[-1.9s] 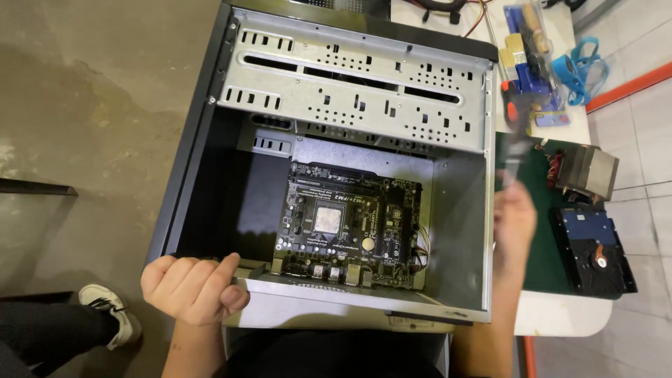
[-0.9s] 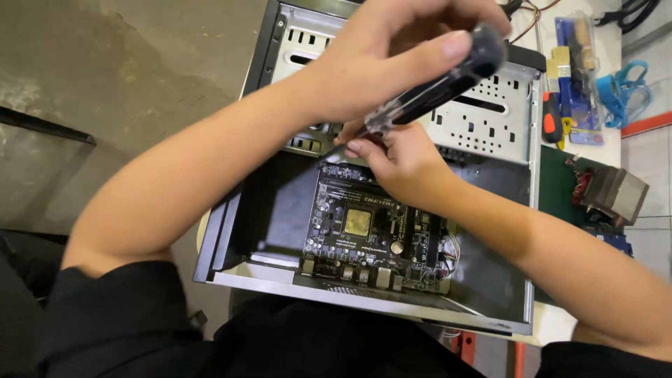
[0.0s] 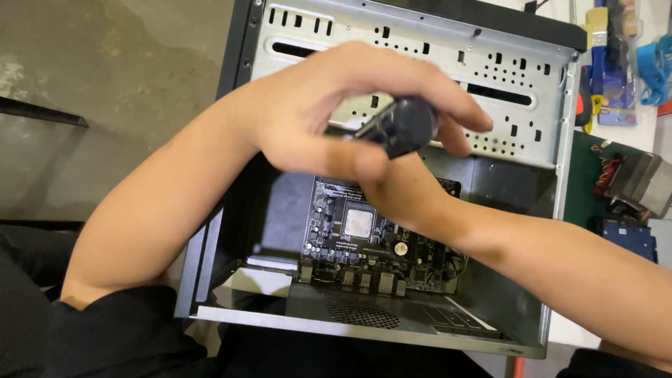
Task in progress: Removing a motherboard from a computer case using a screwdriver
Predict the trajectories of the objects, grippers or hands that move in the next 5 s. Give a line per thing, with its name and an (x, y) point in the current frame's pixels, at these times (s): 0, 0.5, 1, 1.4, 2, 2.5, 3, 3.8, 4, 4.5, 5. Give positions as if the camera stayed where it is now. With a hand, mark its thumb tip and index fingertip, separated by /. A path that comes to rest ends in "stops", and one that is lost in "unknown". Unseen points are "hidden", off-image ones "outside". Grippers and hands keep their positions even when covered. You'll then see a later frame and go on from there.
clear-handled screwdriver: (391, 128) (392, 134) (386, 133) (349, 119) (363, 69) (367, 106) stops
left hand: (384, 157)/(475, 126) (399, 150)/(448, 135) (394, 148)/(428, 143) (372, 130)/(415, 102) (279, 72)/outside (310, 113)/(291, 77) (375, 228)/(426, 224) (454, 233)/(469, 240) (450, 238)/(465, 241) (445, 218)/(446, 229) (461, 225)/(472, 243)
right hand: (363, 164)/(351, 169) (359, 160)/(363, 173) (346, 157)/(348, 160) (359, 182)/(355, 157) (501, 143)/(497, 120) (453, 128)/(449, 120) (647, 223)/(629, 199) (556, 185)/(527, 167) (540, 178)/(522, 166) (545, 183)/(525, 167) (554, 190)/(522, 167)

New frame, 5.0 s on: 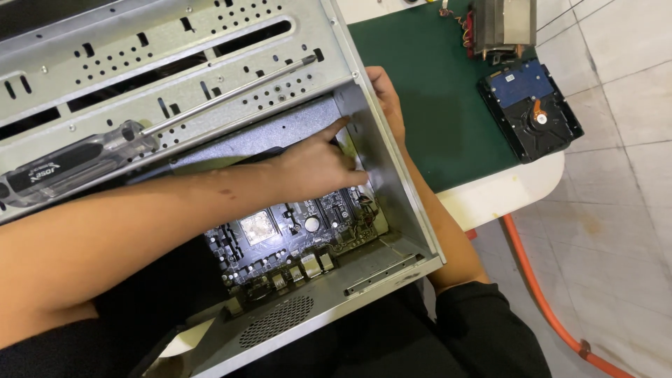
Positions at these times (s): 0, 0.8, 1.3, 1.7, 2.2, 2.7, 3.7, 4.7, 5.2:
open computer case: (194, 168) (194, 168) (194, 168) (194, 168) (194, 168) (194, 168) (194, 168) (194, 168) (212, 168)
left hand: (345, 170)/(363, 182) (360, 217)/(364, 193) (362, 212)/(368, 202) (367, 207)/(373, 197) (359, 217)/(380, 206) (368, 223)/(371, 226) (376, 236)/(370, 239) (368, 238)/(367, 232) (373, 233)/(373, 234)
right hand: (378, 95)/(354, 84) (362, 89)/(353, 81) (363, 91)/(355, 83) (365, 90)/(352, 84) (360, 86)/(351, 85) (353, 93)/(348, 88) (360, 99)/(350, 93) (351, 84)/(351, 92) (353, 92)/(345, 86)

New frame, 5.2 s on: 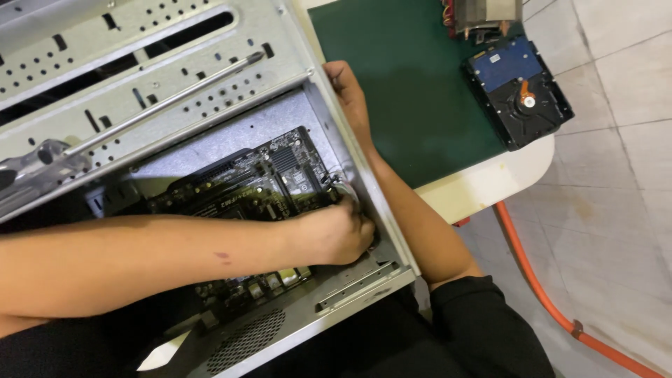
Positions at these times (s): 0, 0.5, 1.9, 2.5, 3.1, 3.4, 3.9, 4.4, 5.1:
open computer case: (168, 178) (178, 168) (165, 157) (171, 158) stops
bundle of thin connector wires: (344, 191) (343, 192) (337, 193) (332, 188) (329, 186) (330, 187) (330, 189) (330, 192) (337, 207)
left hand: (355, 233)/(356, 234) (351, 239)/(355, 234) (344, 237)/(346, 230) (337, 238)/(340, 236) (333, 230)/(331, 234) (330, 230)/(330, 231) (334, 228)/(338, 231) (337, 239)/(339, 232) (337, 230)/(355, 215)
right hand: (322, 85)/(315, 77) (322, 89)/(313, 80) (337, 93)/(306, 35) (338, 88)/(309, 37) stops

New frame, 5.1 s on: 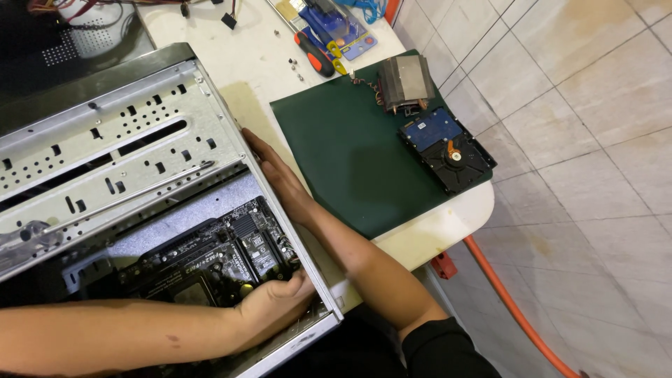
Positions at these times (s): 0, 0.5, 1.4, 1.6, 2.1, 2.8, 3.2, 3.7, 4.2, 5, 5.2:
clear-handled screwdriver: (36, 235) (36, 235) (36, 235) (36, 235) (36, 235) (36, 235) (36, 235) (36, 235) (36, 235) (36, 235) outside
open computer case: (134, 226) (134, 226) (134, 226) (134, 226) (134, 226) (134, 226) (87, 250) (100, 250) (99, 258) (80, 284) (80, 284)
bundle of thin connector wires: (295, 265) (295, 258) (295, 247) (298, 248) (292, 245) (291, 243) hidden hidden hidden (260, 268) (260, 268)
left hand: (295, 287)/(313, 271) (299, 284)/(305, 270) (308, 293)/(304, 290) (301, 295)/(296, 290) (301, 290)/(303, 290) (308, 280)/(310, 282) (364, 269)/(356, 271) (322, 249)/(315, 246) (290, 291)/(278, 294) outside outside
right hand: (265, 164)/(246, 130) (265, 165)/(245, 130) (262, 166)/(244, 131) (262, 167)/(244, 132) (261, 165)/(242, 132) (264, 162)/(241, 130) (304, 237)/(293, 236) (316, 316)/(321, 303) (322, 310)/(319, 302) (1, 259)/outside outside

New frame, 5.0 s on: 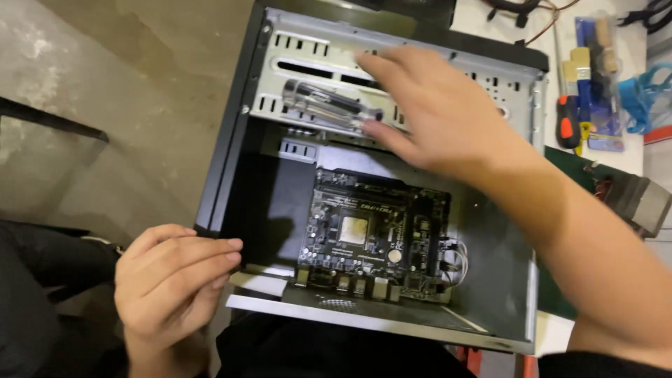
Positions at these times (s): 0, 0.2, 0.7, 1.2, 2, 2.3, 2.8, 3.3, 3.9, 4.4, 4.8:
clear-handled screwdriver: (359, 113) (323, 95) (386, 68) (340, 120) (343, 120) (345, 121) (335, 131) (341, 138) (315, 111) (322, 98) (335, 106)
left hand: (224, 270)/(236, 261) (219, 276)/(234, 266) (316, 189)/(330, 148) (319, 161)/(313, 139) (317, 146)/(313, 133) (318, 148)/(316, 131) (316, 130)/(345, 68) (380, 183)/(373, 88) (347, 136)/(351, 79) (353, 133)/(354, 74) (339, 100)/(364, 59)
right hand: (368, 128)/(366, 64) (327, 114)/(326, 71) (353, 90)/(388, 26) (318, 140)/(342, 96) (321, 140)/(349, 101) (322, 144)/(349, 110) (342, 148)/(333, 121) (314, 160)/(325, 147) (328, 134)/(338, 63) (302, 161)/(325, 63) (320, 135)/(334, 46)

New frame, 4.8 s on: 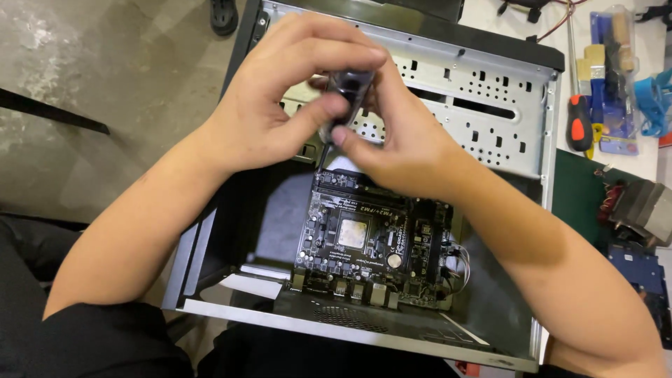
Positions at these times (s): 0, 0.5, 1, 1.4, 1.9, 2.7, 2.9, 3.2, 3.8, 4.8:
clear-handled screwdriver: (342, 105) (346, 110) (342, 96) (338, 111) (330, 115) (346, 104) (343, 112) (346, 107) (356, 99) (358, 106)
left hand: (347, 101)/(375, 56) (327, 97)/(367, 24) (335, 96)/(360, 54) (318, 109)/(383, 49) (319, 134)/(384, 77) (338, 104)/(376, 64) (353, 143)/(360, 79) (329, 88)/(380, 64) (343, 99)/(366, 51) (337, 96)/(375, 50)
right hand: (326, 136)/(342, 41) (341, 133)/(338, 53) (334, 122)/(342, 52) (320, 142)/(351, 50) (309, 147)/(334, 79) (325, 138)/(334, 69) (318, 145)/(338, 92) (327, 135)/(345, 65) (325, 134)/(341, 74) (353, 128)/(352, 27)

